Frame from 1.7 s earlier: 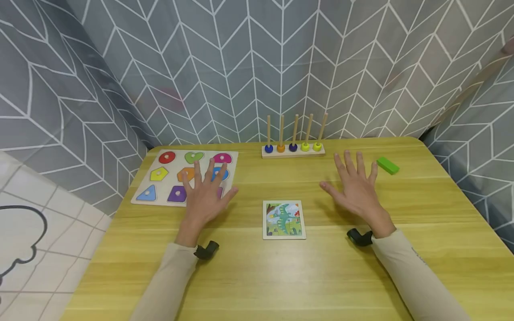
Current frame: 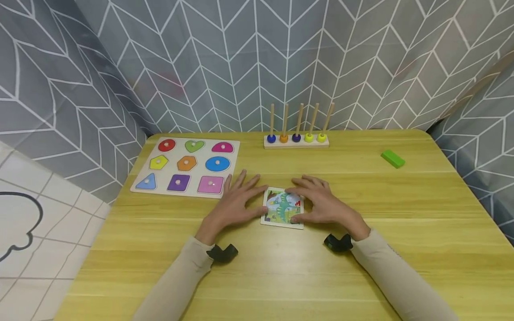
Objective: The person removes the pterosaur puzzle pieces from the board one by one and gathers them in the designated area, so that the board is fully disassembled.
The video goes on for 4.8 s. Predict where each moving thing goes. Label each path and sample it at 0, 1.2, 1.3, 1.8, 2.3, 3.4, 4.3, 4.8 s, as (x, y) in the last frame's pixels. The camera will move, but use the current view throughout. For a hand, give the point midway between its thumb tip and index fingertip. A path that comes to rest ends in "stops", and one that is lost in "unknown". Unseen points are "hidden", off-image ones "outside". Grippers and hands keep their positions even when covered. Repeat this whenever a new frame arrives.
square wooden dinosaur puzzle board: (284, 208) (281, 202) (280, 202) (279, 202) (280, 203) (281, 204) (281, 203) (289, 199)
jigsaw piece with dark brown and green leaves: (272, 195) (279, 186) (279, 186) (281, 186) (282, 187) (282, 187) (280, 188) (276, 189)
right hand: (287, 206) (290, 202) (290, 201) (283, 191) (282, 193) (283, 194) (281, 190) (285, 185)

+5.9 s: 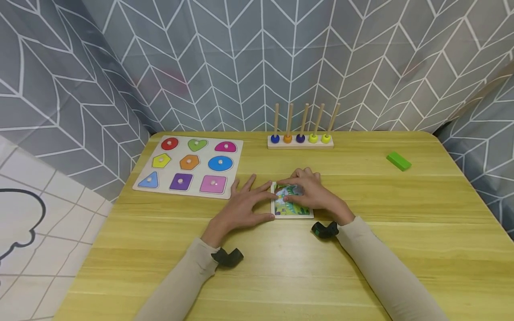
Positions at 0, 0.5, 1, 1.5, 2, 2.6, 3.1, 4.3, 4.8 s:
jigsaw piece with dark brown and green leaves: (280, 189) (282, 188) (285, 188) (291, 182) (326, 170) (327, 170) (328, 164) (327, 165) (321, 164)
right hand: (278, 192) (278, 192) (279, 188) (290, 177) (325, 165) (325, 170) (327, 163) (327, 162) (321, 163)

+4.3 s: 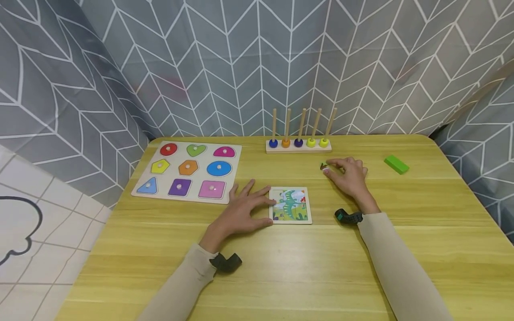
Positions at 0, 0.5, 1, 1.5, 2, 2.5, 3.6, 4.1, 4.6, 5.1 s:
jigsaw piece with dark brown and green leaves: (325, 168) (319, 167) (311, 167) stops
right hand: (325, 165) (319, 166) (311, 166) (310, 164) (296, 182) (284, 197) stops

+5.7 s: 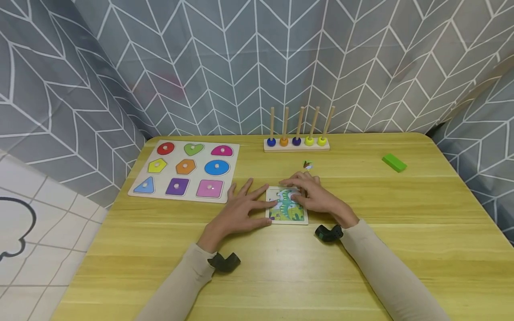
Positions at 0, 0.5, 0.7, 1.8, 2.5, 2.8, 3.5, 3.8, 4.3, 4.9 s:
white and teal jigsaw piece: (285, 194) (285, 194) (285, 194) (304, 177) (322, 171) (325, 169) stops
right hand: (283, 192) (286, 195) (286, 195) (305, 174) (326, 171) (327, 168) (328, 164) (330, 162) (325, 167) (294, 197)

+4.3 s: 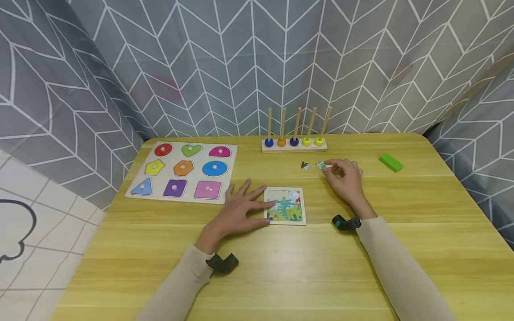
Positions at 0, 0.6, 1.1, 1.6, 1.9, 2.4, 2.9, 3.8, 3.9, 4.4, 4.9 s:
white and pale blue jigsaw piece with red spot: (295, 195) (295, 195) (295, 195) (294, 197) (295, 196) (294, 195) (294, 193) (337, 169) (339, 169) (341, 168) (341, 166)
right hand: (322, 167) (292, 197) (287, 202) (287, 203) (287, 201) (288, 196) (291, 191) (334, 165) (338, 164) (343, 162) (341, 166)

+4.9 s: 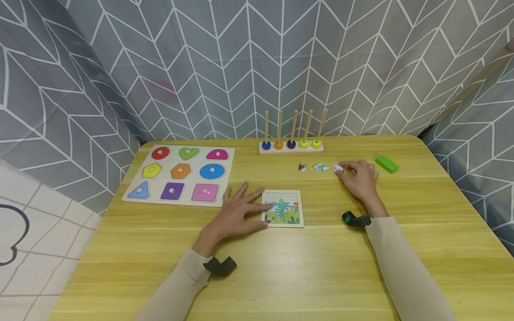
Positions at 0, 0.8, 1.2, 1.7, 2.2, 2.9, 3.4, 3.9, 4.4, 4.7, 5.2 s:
right hand: (337, 167) (338, 165) (339, 163) (333, 163) (301, 176) (273, 204) stops

